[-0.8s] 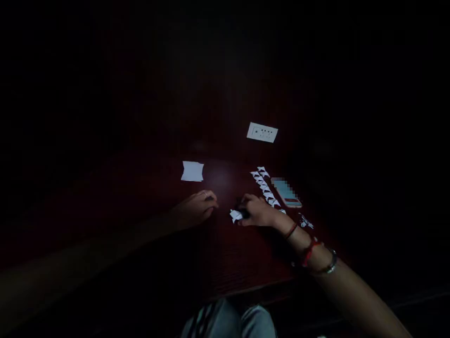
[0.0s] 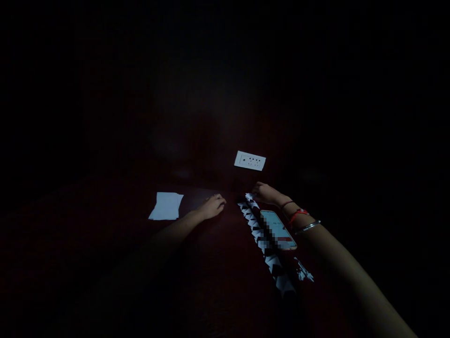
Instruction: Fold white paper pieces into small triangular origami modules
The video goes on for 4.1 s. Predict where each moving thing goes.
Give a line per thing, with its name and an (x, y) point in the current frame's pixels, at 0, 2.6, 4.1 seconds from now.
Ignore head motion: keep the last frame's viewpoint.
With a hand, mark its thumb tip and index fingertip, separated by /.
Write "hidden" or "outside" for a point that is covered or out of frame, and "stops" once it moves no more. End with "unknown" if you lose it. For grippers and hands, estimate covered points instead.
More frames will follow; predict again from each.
left hand: (226, 207)/(227, 202) (222, 196)/(222, 192) (217, 214)/(221, 209)

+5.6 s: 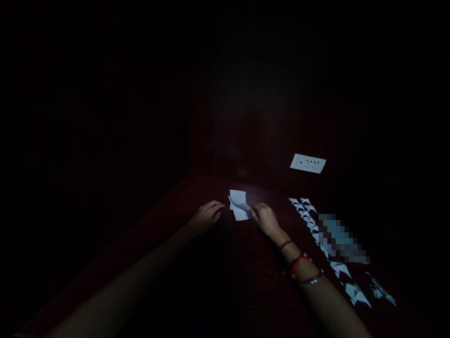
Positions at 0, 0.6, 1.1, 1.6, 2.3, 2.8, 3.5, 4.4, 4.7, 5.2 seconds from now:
white paper sheet: (240, 204) (245, 226) (245, 228) (247, 237) (245, 229) (246, 230) (266, 240) (266, 239) (270, 237) (268, 245)
white paper sheet: (240, 212) (242, 216) (242, 217) (243, 218) (239, 225) (240, 226) (237, 217) (236, 201) stops
left hand: (221, 212)/(227, 206) (239, 234)/(245, 228) (241, 235)/(246, 232) (240, 241)/(243, 236) (239, 232)/(242, 227) (241, 233)/(244, 228) (235, 233)/(243, 223) (219, 211)/(221, 199) (233, 228)/(239, 218) (246, 250)/(257, 238)
right hand: (251, 210)/(250, 212) (253, 237)/(253, 240) (252, 240)/(252, 242) (252, 242)/(250, 235) (257, 238)/(255, 236) (257, 238)/(253, 235) (262, 237)/(262, 233) (242, 210)/(241, 208) (264, 237)/(265, 232) (269, 251)/(264, 229)

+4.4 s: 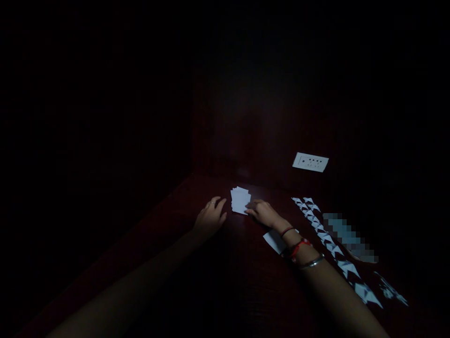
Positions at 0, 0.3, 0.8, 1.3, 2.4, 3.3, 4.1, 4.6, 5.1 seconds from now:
white paper sheet: (274, 240) (278, 238) (276, 246) (271, 251) (270, 245) (275, 253) (278, 261) stops
left hand: (225, 212)/(227, 200) (241, 229)/(246, 219) (255, 252)/(266, 239) (254, 252)/(263, 240) (256, 232)/(254, 235) (255, 258)/(263, 246) (257, 259)/(262, 242) stops
right hand: (248, 211)/(247, 209) (273, 237)/(272, 233) (278, 252)/(272, 230) (274, 256)/(267, 232) (279, 244)/(273, 234) (279, 244)/(270, 230) (277, 250)/(265, 245) (275, 252)/(266, 248) (275, 252)/(267, 250)

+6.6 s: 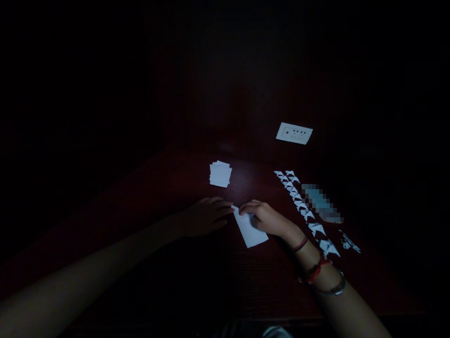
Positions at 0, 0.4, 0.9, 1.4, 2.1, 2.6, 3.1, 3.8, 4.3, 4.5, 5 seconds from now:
white paper sheet: (250, 228) (250, 228) (249, 226) (250, 226) (249, 226) (249, 226) (249, 230) (246, 230) (242, 232) (240, 233) (238, 233)
left hand: (227, 223)/(235, 211) (227, 222)/(236, 211) (226, 221)/(235, 210) (226, 221)/(234, 210) (226, 221)/(234, 210) (226, 221)/(234, 210) (226, 220)/(236, 210) (228, 236)/(241, 226) (226, 230)/(239, 227) stops
right hand: (258, 217)/(239, 217) (252, 213)/(236, 210) (255, 212)/(241, 211) (262, 215)/(254, 218) (262, 216)/(256, 220) (254, 211)/(246, 205) (244, 217)/(242, 211) (249, 214)/(246, 208) (247, 213)/(245, 203) (253, 205)/(251, 198) (252, 206)/(251, 199)

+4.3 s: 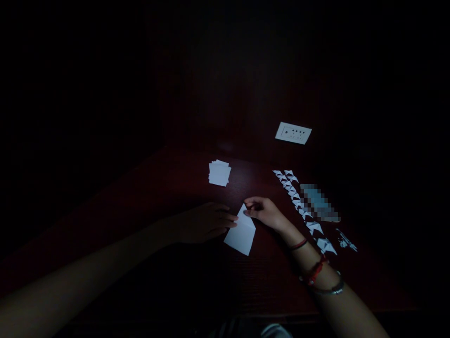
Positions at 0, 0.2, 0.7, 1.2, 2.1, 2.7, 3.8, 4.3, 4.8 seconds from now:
white paper sheet: (241, 232) (239, 233) (237, 233) (241, 221) (240, 219) (237, 222) stops
left hand: (225, 230)/(239, 226) (225, 231)/(238, 226) (226, 231)/(237, 226) (227, 236)/(237, 224) (225, 239)/(236, 226) (225, 237)/(236, 225) stops
right hand: (246, 213)/(244, 203) (252, 205)/(250, 197) (252, 206)/(251, 199) (248, 219)/(245, 207) (251, 215)/(252, 208) (251, 218)/(241, 217) unknown

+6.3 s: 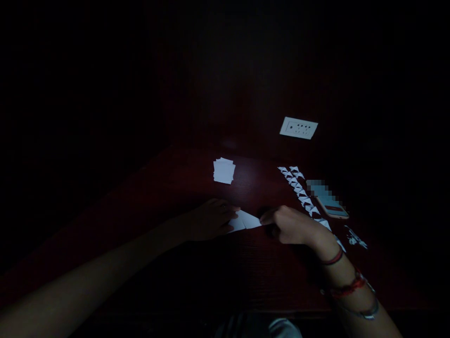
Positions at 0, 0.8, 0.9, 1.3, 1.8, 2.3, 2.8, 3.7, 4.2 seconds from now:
white paper sheet: (243, 221) (242, 219) (240, 216) (239, 220) (240, 234) (240, 235) (240, 236) (237, 223) (237, 216)
left hand: (233, 229)/(240, 217) (232, 219)/(235, 220) unknown
right hand: (279, 230)/(264, 231) (256, 224)/(247, 221) (256, 222)/(247, 218) (260, 212)/(255, 213) (252, 223)/(247, 224) (252, 223)/(247, 224) (252, 222)/(247, 225) (254, 220)/(250, 221) (248, 213)/(245, 213)

